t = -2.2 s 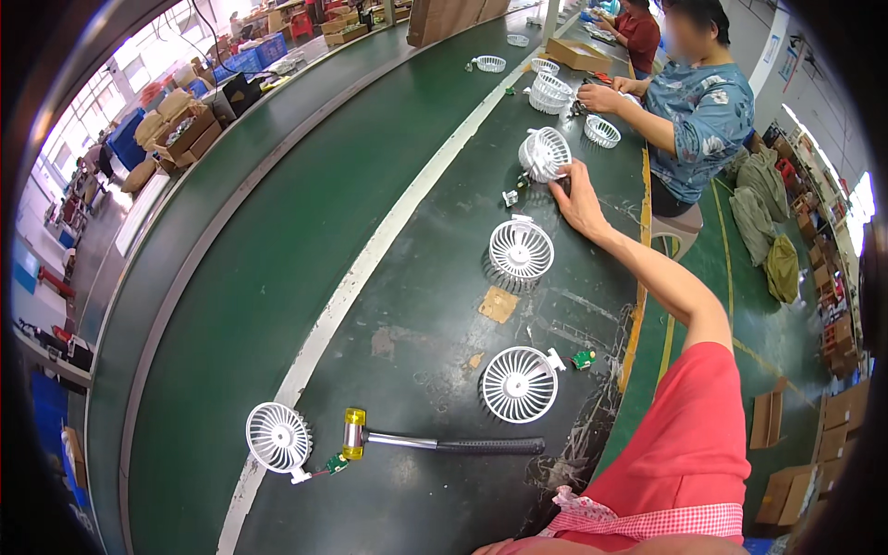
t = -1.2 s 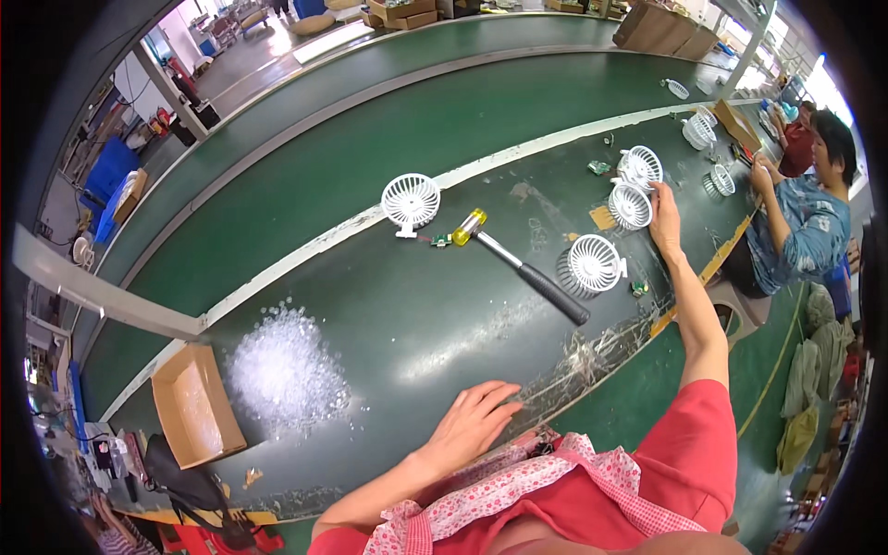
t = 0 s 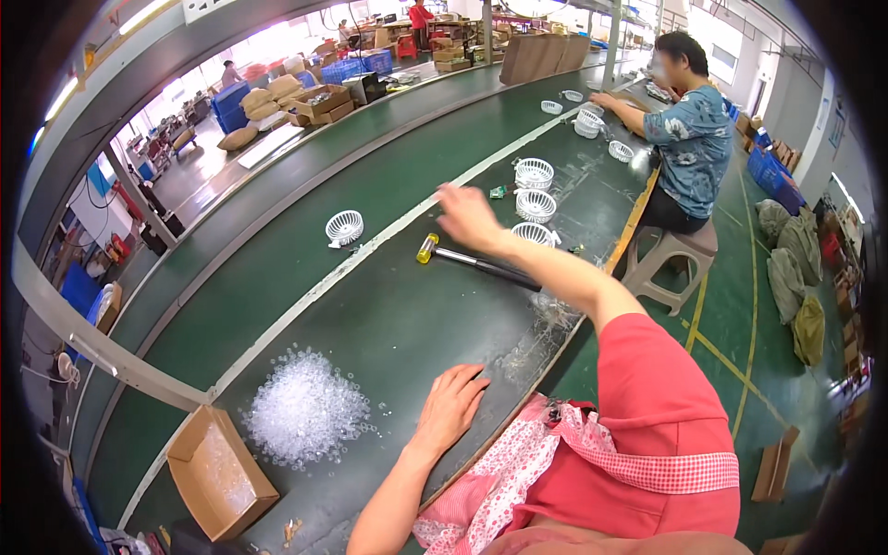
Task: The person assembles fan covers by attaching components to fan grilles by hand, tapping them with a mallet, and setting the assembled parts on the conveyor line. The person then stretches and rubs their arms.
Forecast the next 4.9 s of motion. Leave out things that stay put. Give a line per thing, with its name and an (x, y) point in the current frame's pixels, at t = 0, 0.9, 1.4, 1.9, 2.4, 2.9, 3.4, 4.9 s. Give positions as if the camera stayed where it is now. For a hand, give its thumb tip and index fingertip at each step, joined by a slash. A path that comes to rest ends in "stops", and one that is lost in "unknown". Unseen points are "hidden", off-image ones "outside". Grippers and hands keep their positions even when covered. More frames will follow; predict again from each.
white fan grille with circuit board: (534, 171) (415, 200) (398, 285) (385, 292) (384, 305) (387, 308) (389, 280) (359, 328)
left hand: (482, 395)/(487, 380) (474, 394)/(479, 378) (502, 385)/(501, 379) (476, 412)/(482, 388) (431, 448)/(431, 431) (466, 443)/(474, 420) (469, 396)/(472, 378) (393, 341)/(391, 328)
right hand: (444, 221)/(439, 197) (445, 229)/(441, 224) (430, 293)/(421, 289) (406, 325)/(397, 317) (415, 337)/(401, 327) (422, 340)/(401, 328) (413, 309)/(409, 299) (411, 341)/(406, 338)

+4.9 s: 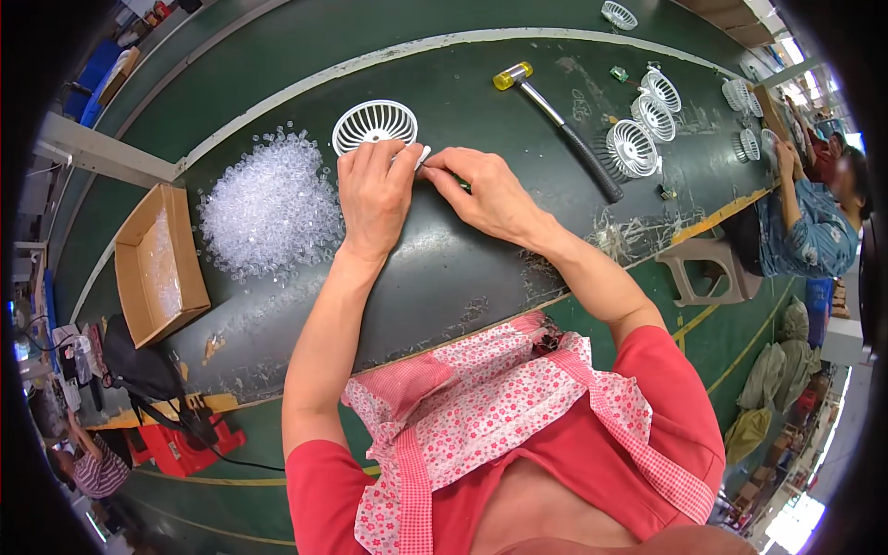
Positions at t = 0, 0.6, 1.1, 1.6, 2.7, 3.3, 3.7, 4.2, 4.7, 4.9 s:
white fan grille with circuit board: (375, 132) (419, 153) (452, 170) (446, 170) (437, 182) (430, 200) (434, 199) (447, 196) (508, 211) (499, 201)
left hand: (411, 164)/(416, 148) (430, 178)/(423, 169) (457, 199)/(442, 167) (451, 202)/(442, 168) (358, 168)/(351, 165) (385, 153)/(392, 143) (394, 163)/(396, 142) (398, 158)/(400, 145) (405, 196)/(409, 191) (415, 175)/(423, 155)
right hand: (434, 175)/(429, 167) (451, 167)/(439, 165) (463, 141)/(467, 130) (547, 117)/(545, 98) (455, 139)/(450, 130) (433, 156)/(427, 144) (436, 155)/(435, 145) (438, 152)/(434, 144) (415, 176)/(405, 201) (438, 178)/(422, 187)

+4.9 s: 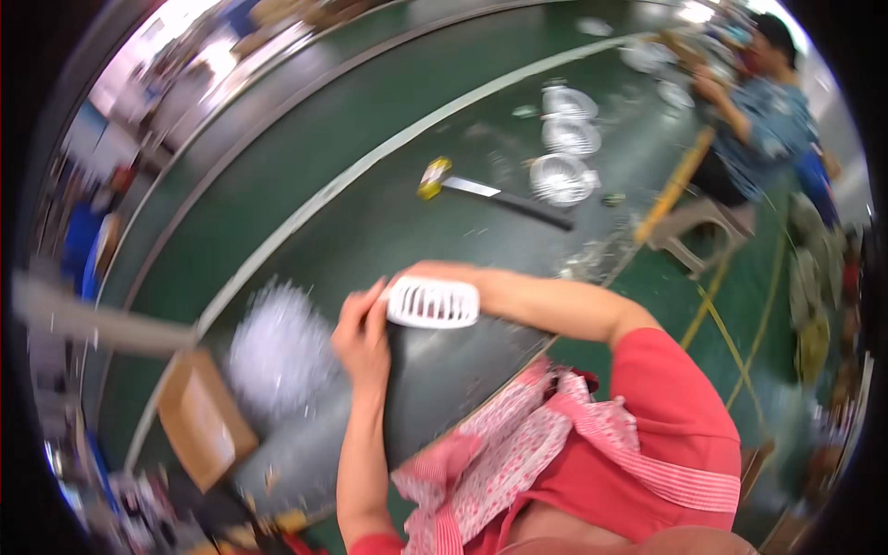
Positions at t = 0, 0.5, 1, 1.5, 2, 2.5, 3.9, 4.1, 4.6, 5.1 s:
white fan grille with circuit board: (433, 302) (323, 350) (318, 318) (337, 316) (388, 186) (443, 98) stops
white fan grille with circuit board: (569, 105) (569, 105) (569, 105) (569, 105) (569, 105) (568, 108) (346, 304) (323, 307) (324, 294) (348, 286)
left hand: (375, 301)/(374, 283) (365, 294)/(357, 275) (361, 299)/(356, 288) (373, 304)/(366, 294) (379, 294)/(351, 267) (390, 300)/(375, 276) (403, 294)/(399, 281) (379, 299)/(374, 282) (367, 298)/(365, 284) (378, 300)/(372, 293)
right hand: (395, 294)/(388, 306) (384, 284)/(377, 272) (387, 279)/(388, 273) (388, 298)/(386, 287) (373, 190)/(373, 178) (523, 108)/(540, 103) (394, 260)/(379, 245) (391, 305)/(377, 282) (389, 293)/(385, 288) (390, 285)/(384, 285)

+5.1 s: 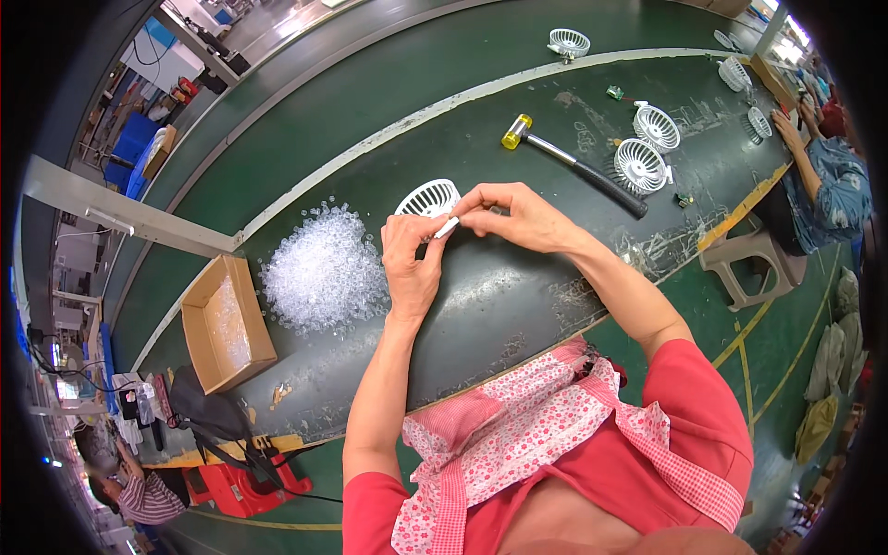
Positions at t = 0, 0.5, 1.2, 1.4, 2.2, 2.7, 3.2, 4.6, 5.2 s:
white fan grille with circuit board: (429, 205) (473, 221) (463, 228) (461, 234) (457, 239) (445, 242) (441, 259) (448, 241) (443, 239)
yellow-headed mallet with black grip: (574, 162) (574, 162) (555, 150) (533, 196) (587, 166) stops
left hand: (447, 233)/(445, 223) (479, 245)/(464, 218) (482, 250)/(472, 225) (483, 247)/(472, 224) (407, 283)/(403, 283) (409, 217)/(406, 210) (419, 220)/(424, 207) (441, 233)/(432, 218) (444, 234)/(436, 222)
right hand: (466, 220)/(458, 219) (482, 183)/(483, 178) (537, 144)/(527, 125) (518, 192)/(513, 177) (481, 195)/(478, 191) (467, 198)/(464, 187) (456, 222)/(452, 209) (462, 222)/(467, 212) (461, 230)/(460, 218)

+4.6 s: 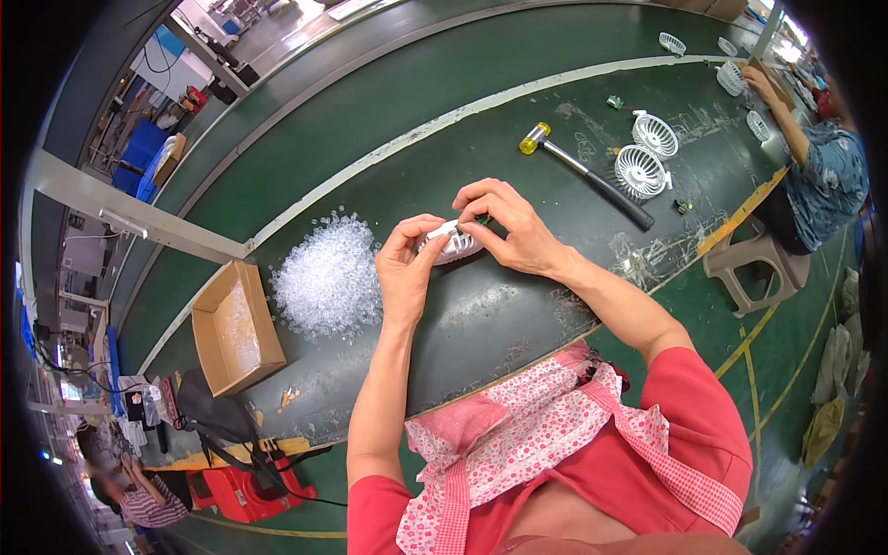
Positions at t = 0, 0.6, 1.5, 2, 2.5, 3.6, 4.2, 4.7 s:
white fan grille with circuit board: (451, 243) (446, 241) (575, 57) stops
white fan grille with circuit board: (655, 136) (655, 136) (655, 136) (576, 88) (446, 215) (421, 221) (468, 226) (473, 234)
left hand: (446, 241)/(437, 226) (449, 241)/(441, 229) (468, 250)/(459, 219) (446, 239)/(432, 210) (463, 248)/(469, 232) (448, 240)/(446, 234) (455, 235)/(434, 212) (483, 257)/(470, 229)
right hand: (466, 229)/(470, 219) (465, 237)/(464, 225) (555, 106)/(568, 93) (580, 119)/(584, 120) (471, 229)/(455, 215) (470, 228)/(465, 224) (477, 195)/(477, 191) (550, 175)/(546, 147)

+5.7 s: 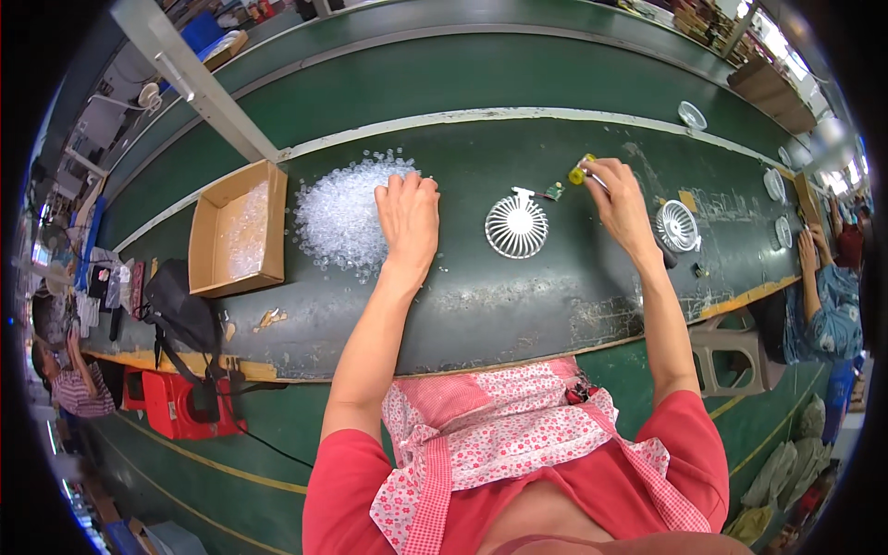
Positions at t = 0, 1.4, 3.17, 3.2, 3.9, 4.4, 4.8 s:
white fan grille with circuit board: (516, 226) (508, 238) (556, 226) (554, 226) (535, 245) (528, 248) (521, 256)
left hand: (437, 196)/(433, 190) (493, 199)/(497, 191) (513, 193)/(534, 184) (510, 191)/(535, 187) (513, 202)/(525, 196) (513, 207)/(524, 198) (515, 214)/(519, 206)
right hand: (590, 182)/(587, 164) (525, 205)/(528, 197) (566, 184)/(558, 183) (565, 185)/(557, 184) (555, 212)/(557, 203) (545, 215)/(546, 207) (538, 215)/(537, 211)

